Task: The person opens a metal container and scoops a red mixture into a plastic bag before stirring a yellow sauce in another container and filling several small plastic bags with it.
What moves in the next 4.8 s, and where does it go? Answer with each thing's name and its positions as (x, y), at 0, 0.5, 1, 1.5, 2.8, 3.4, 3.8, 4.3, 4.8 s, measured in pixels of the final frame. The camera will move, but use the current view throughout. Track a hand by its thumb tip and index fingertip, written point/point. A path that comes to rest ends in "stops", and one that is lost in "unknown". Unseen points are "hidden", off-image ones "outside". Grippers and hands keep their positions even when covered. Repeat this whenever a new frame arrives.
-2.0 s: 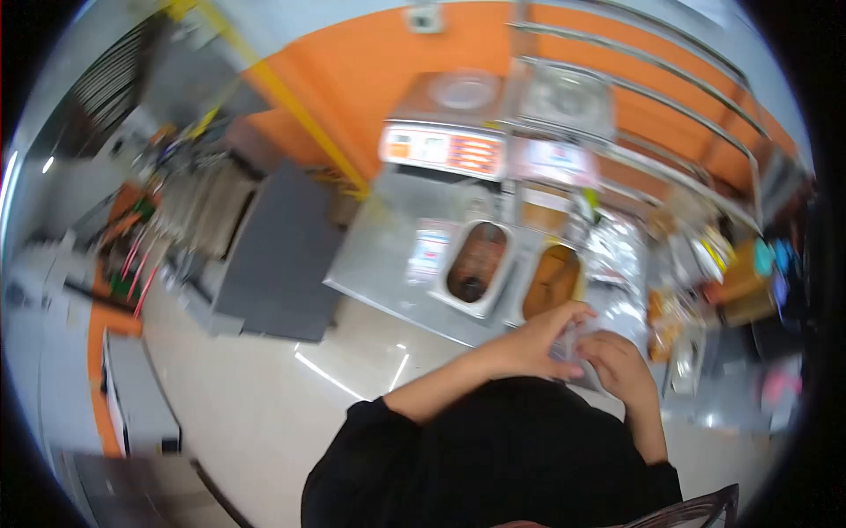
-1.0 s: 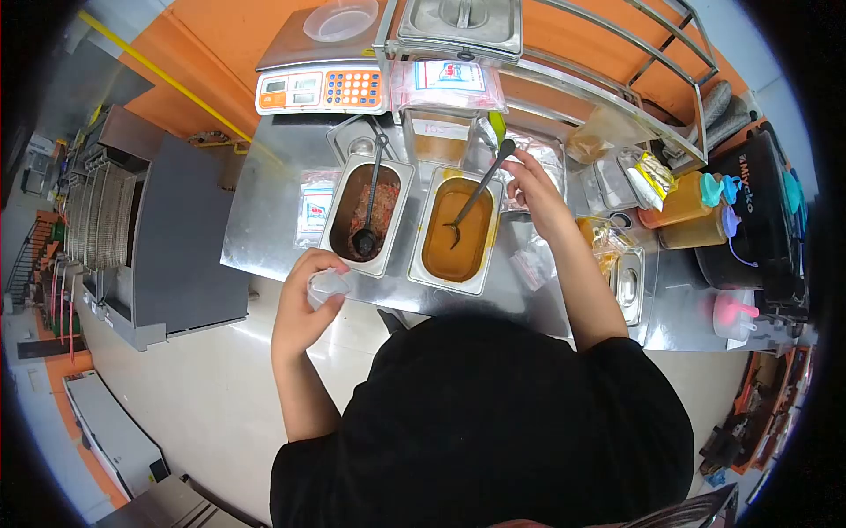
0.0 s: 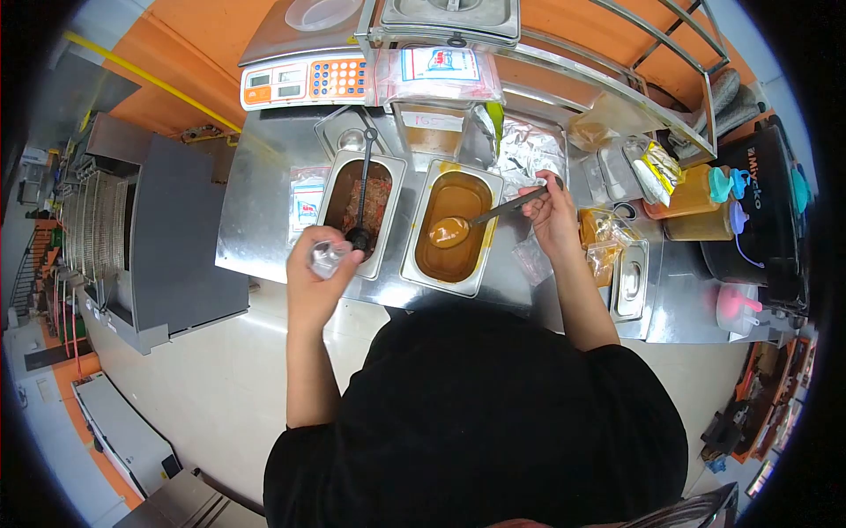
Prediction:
dark long-handled sauce ladle: (489, 214) (516, 188) (534, 173) (544, 198) (500, 220) (461, 196) stops
small clear zip bag: (329, 257) (414, 222) (438, 207) (435, 219) (402, 234) (468, 275) (459, 281) (469, 297) (597, 289)
left hand: (359, 256)/(339, 244) (433, 227)/(417, 197) (469, 207)/(439, 174) (472, 213)/(442, 175) (411, 252)/(400, 186) (466, 286)/(479, 234) (445, 284)/(452, 280) (440, 302)/(457, 299) (409, 250)/(419, 239)
right hand: (556, 177)/(541, 177) (612, 169)/(599, 159) (668, 178)/(656, 155) (723, 251)/(715, 204) (553, 206)/(558, 187) (489, 285)/(496, 278) (475, 281)/(481, 281) (491, 310)/(502, 305) (608, 285)/(611, 282)

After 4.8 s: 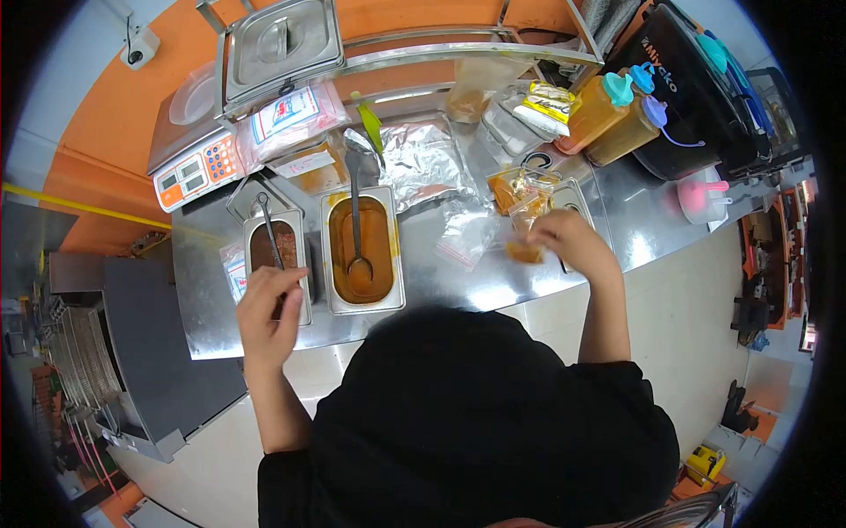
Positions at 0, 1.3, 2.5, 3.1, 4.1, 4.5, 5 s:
small clear zip bag: hidden (374, 277) (394, 289) (387, 278) (388, 323) (350, 289) (221, 305)
left hand: (304, 290)/(305, 278) (408, 306)/(401, 302) (391, 300)/(382, 312) (384, 300)/(375, 304) (367, 317)/(362, 303) (380, 303)/(370, 261) (250, 311)/(214, 271)
right hand: (535, 240)/(538, 235) (398, 308)/(404, 297) (401, 295)/(408, 291) (401, 285)/(415, 281) (401, 306)/(395, 296) (386, 304)/(362, 293) (356, 169)/(360, 170)

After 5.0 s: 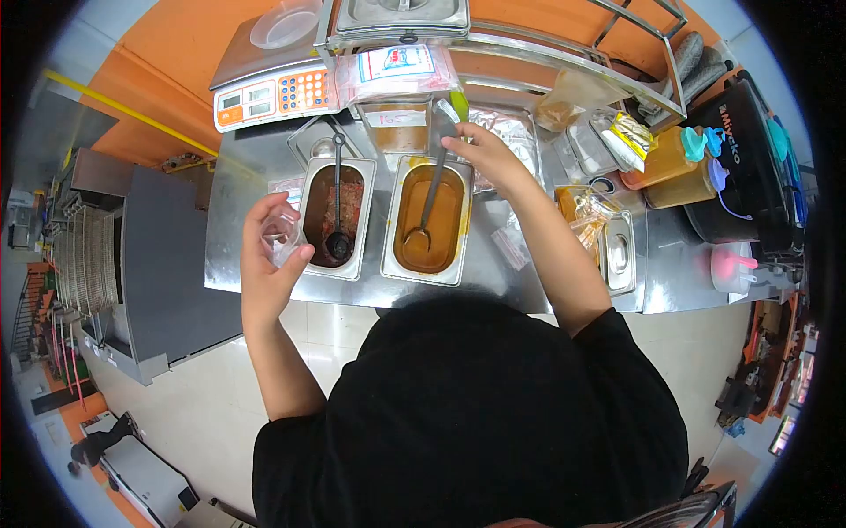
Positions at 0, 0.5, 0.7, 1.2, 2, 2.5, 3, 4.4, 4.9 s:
dark long-handled sauce ladle: (431, 197) (461, 212) (464, 209) (483, 199) (509, 166) (517, 183) (512, 221) (444, 180) (444, 180)
small clear zip bag: (282, 234) (271, 223) (285, 229) (340, 231) (404, 201) (408, 204) (407, 204) (440, 228) (451, 246)
left hand: (315, 247)/(282, 195) (294, 222)/(260, 188) (302, 227)/(269, 189) (369, 234)/(338, 200) (433, 204)/(392, 147) (440, 205)/(393, 148) (427, 207)/(390, 149) (413, 231)/(409, 225) (435, 246)/(434, 243)
right hand: (448, 139)/(449, 142) (509, 165)/(497, 166) (527, 164)/(516, 165) (552, 172)/(539, 169) (641, 165)/(624, 148) (691, 241)/(677, 200) (672, 323)/(665, 280) (458, 227)/(465, 219) (468, 241)/(477, 239)

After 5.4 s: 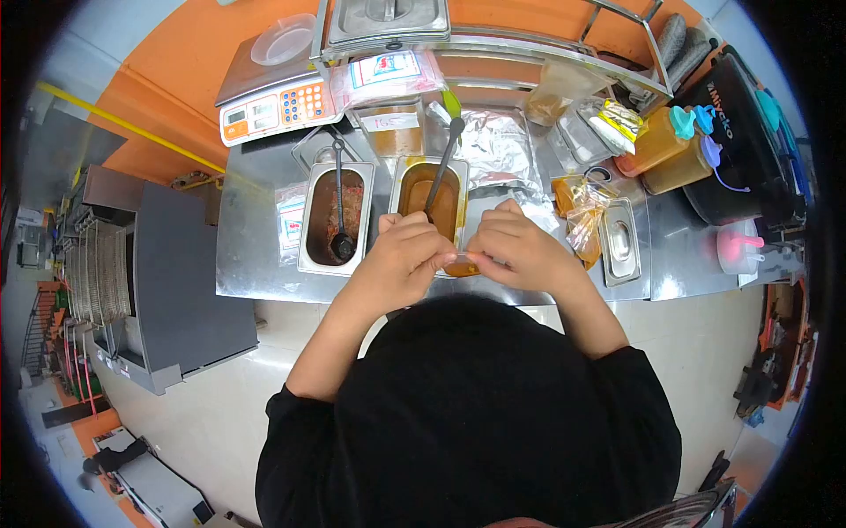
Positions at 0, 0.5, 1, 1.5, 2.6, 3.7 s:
small clear zip bag: (460, 263) (532, 262) hidden hidden hidden hidden
small clear zip bag: hidden hidden (551, 224) (571, 256) (423, 251) (406, 231)
left hand: (451, 259)/(447, 257) (519, 254)/(519, 251) (551, 232)/(551, 214) (574, 247)/(572, 243) (408, 255)/(402, 270) (412, 267)/(396, 250)
right hand: (474, 258)/(482, 255) (638, 256)/(642, 255) (583, 355)/(578, 352) (637, 309)/(629, 303) (444, 226)/(459, 210) (431, 231)/(445, 229)

